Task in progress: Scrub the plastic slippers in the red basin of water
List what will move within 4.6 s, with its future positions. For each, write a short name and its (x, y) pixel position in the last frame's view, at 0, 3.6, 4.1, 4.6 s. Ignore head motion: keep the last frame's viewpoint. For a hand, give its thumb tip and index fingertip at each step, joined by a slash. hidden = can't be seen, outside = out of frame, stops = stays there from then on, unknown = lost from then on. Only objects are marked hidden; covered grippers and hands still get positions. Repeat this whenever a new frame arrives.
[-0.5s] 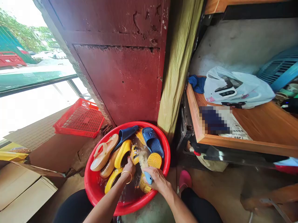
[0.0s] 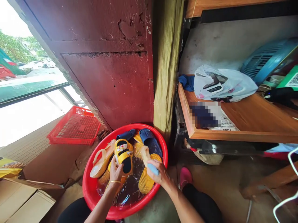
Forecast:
scrub brush with light blue handle: (148, 160) hidden (149, 161) (159, 154)
yellow child's slipper with blue insole: (124, 156) (116, 160) stops
left hand: (124, 162)/(118, 154) (138, 167)/(134, 168) (130, 167)/(128, 165) unknown

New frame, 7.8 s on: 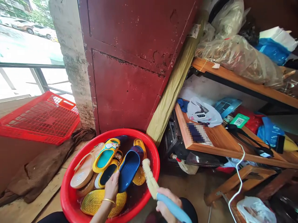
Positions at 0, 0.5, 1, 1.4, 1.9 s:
scrub brush with light blue handle: (158, 192) (146, 182) (142, 180) (143, 174) (133, 178)
navy blue slide slipper: (129, 168) (124, 173) (126, 169) (116, 184) (107, 189)
left hand: (117, 172)/(120, 172) (107, 177)/(104, 172) (130, 163)/(128, 164) (127, 172)/(126, 170) (121, 166)/(126, 168)
right hand: (155, 205)/(154, 187) (148, 194)/(142, 183) (137, 188)/(142, 173) (141, 181)/(142, 169) (138, 186)/(133, 173)

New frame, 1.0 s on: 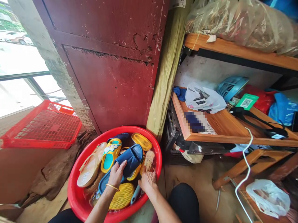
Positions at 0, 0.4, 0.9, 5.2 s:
scrub brush with light blue handle: (144, 173) (145, 168) (134, 173) (149, 184)
navy blue slide slipper: (121, 168) (116, 181) (110, 185) (113, 181)
left hand: (128, 160)/(127, 161) (128, 168)/(127, 166) (121, 163)/(128, 164) (124, 169)/(124, 165)
right hand: (141, 182)/(144, 167) (144, 175)/(145, 164) (140, 181)/(134, 168) (148, 186)/(142, 176)

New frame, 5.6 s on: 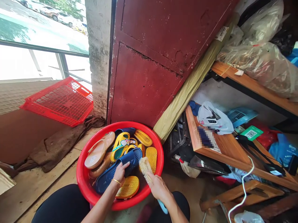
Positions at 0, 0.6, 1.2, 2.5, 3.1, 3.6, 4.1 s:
scrub brush with light blue handle: (151, 181) (146, 167) (151, 157) (148, 164) (154, 162) (153, 162) (149, 163)
right hand: (151, 183)/(147, 171) (152, 171)/(150, 160) (155, 164)/(150, 154) (156, 169)/(149, 157) (160, 166)/(156, 157) (155, 168)/(151, 158) (153, 167)/(149, 158)

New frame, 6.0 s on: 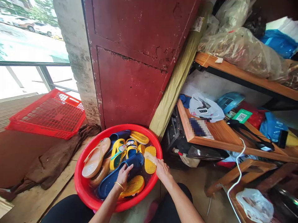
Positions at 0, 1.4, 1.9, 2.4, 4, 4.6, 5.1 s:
scrub brush with light blue handle: (155, 161) (153, 166) (153, 165) (154, 163) (138, 170) (138, 173) (139, 174)
navy blue slide slipper: (121, 175) (115, 150) (111, 146) (109, 150) stops
yellow clog with green cartoon badge: (132, 187) (132, 187) (132, 187) hidden (126, 166) (127, 160) (126, 156)
left hand: (133, 163)/(131, 162) (112, 157)/(110, 160) (117, 159)/(114, 151) unknown
right hand: (158, 167)/(154, 159) (156, 170)/(154, 159) (156, 168)/(155, 158) (156, 166)/(155, 158) (140, 169)/(139, 162) (141, 180)/(138, 168) (146, 181)/(139, 171)

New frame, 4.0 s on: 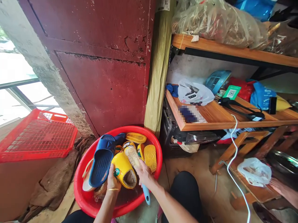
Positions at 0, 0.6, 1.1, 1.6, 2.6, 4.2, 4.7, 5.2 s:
scrub brush with light blue handle: (138, 170) (138, 174) (140, 175) (142, 178) (141, 173) (148, 181) (159, 175) (159, 174)
yellow clog with green cartoon badge: (124, 170) (123, 165) (120, 161) (122, 160) (126, 157) (143, 149) (132, 148) (124, 148)
left hand: (114, 164)/(118, 161) (112, 159)/(118, 158) (112, 154)/(114, 159) unknown
right hand: (139, 169)/(138, 163) (142, 180)/(138, 169) (147, 179)/(139, 172) (136, 174)/(132, 165) (148, 176)/(138, 171) (145, 183)/(142, 180) (155, 169)/(152, 169) (157, 164)/(155, 170)

